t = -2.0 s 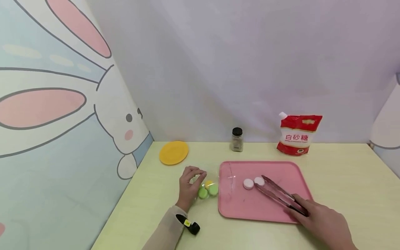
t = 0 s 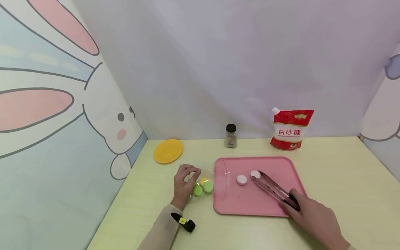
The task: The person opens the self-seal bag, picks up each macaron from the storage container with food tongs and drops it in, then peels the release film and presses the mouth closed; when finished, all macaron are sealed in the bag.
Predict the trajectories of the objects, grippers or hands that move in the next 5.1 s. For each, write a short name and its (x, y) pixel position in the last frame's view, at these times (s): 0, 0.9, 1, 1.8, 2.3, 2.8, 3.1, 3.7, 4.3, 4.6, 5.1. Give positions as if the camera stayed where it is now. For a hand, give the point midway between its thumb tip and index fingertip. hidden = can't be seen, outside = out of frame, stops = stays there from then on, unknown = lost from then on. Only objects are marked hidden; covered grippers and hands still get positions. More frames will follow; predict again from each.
metal tongs with black handle: (279, 192) (235, 187) (228, 185) (271, 180) (270, 186) (269, 188) (269, 188) (267, 188) (267, 188) (267, 188) (261, 185)
pale pink macaron: (255, 175) (211, 177) (205, 175) (201, 175) stops
right hand: (289, 209) (244, 198) (238, 196) (275, 189) (273, 193) (273, 194) (273, 196) (276, 199) (277, 200) (278, 200) (268, 199)

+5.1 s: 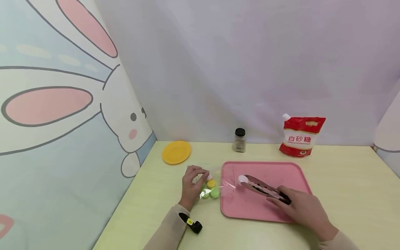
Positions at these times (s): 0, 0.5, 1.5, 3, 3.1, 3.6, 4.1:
metal tongs with black handle: (269, 190) (237, 183) (277, 181) (337, 189) stops
clear self-seal bag with macarons: (214, 185) (212, 185) (214, 185) (219, 181) (219, 181) (217, 179) (223, 172)
pale pink macaron: (243, 180) (215, 176) (215, 179) hidden hidden hidden hidden
left hand: (208, 176) (207, 175) (208, 176) (230, 168) (230, 170) (225, 162) (224, 156)
right hand: (276, 204) (247, 193) (280, 189) (341, 191) stops

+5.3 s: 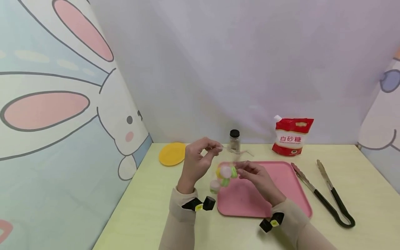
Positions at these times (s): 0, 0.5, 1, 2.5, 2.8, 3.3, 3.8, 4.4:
clear self-seal bag with macarons: (226, 170) (246, 160) (245, 175) (240, 180) stops
left hand: (222, 149) (214, 148) (222, 157) (225, 158) stops
right hand: (239, 170) (265, 154) (262, 164) (226, 155) (226, 157) (224, 159) (227, 156) (224, 158)

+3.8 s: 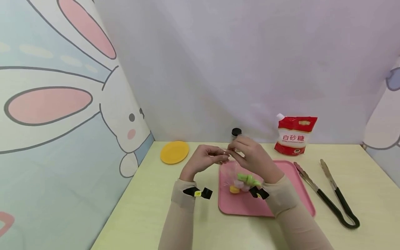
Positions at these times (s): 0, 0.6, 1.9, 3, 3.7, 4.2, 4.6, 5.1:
left hand: (229, 158) (228, 158) (230, 167) (229, 164) (229, 165) (228, 163) (227, 159) (227, 159)
right hand: (229, 154) (226, 156) (228, 161) (228, 159) (227, 162) (228, 159) (227, 156) (228, 154)

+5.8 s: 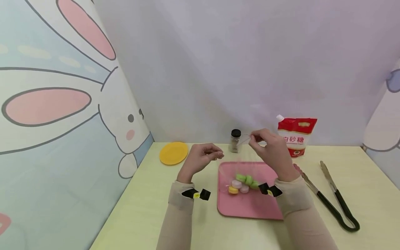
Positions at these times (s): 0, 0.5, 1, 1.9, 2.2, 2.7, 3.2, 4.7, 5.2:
clear self-seal bag with macarons: (240, 175) (240, 174) (241, 174) (241, 175) (241, 175) (242, 176) (241, 176) (242, 164) (241, 180)
thin release film strip: (241, 142) (253, 138) (266, 135) (298, 137) (301, 137) (310, 137) (305, 158) (286, 181) (286, 181)
right hand: (254, 138) (268, 133) (283, 129) (329, 133) (332, 134) (336, 134) (319, 150) (265, 157) (260, 159)

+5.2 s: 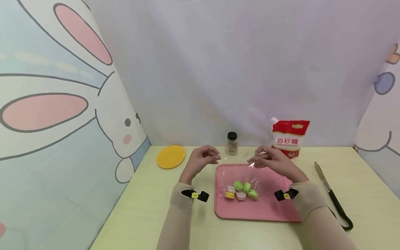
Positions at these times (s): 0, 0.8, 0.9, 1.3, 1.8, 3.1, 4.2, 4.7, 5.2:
clear self-seal bag with macarons: (238, 182) (238, 181) (238, 181) (238, 180) (239, 184) (239, 184) (236, 178) (209, 183) (196, 192)
left hand: (220, 157) (216, 160) (215, 160) (216, 160) (231, 168) (227, 173) (215, 168) (187, 171) (174, 175)
right hand: (256, 160) (255, 160) (256, 161) (255, 161) (246, 167) (251, 175) (256, 170) (228, 174) (210, 177)

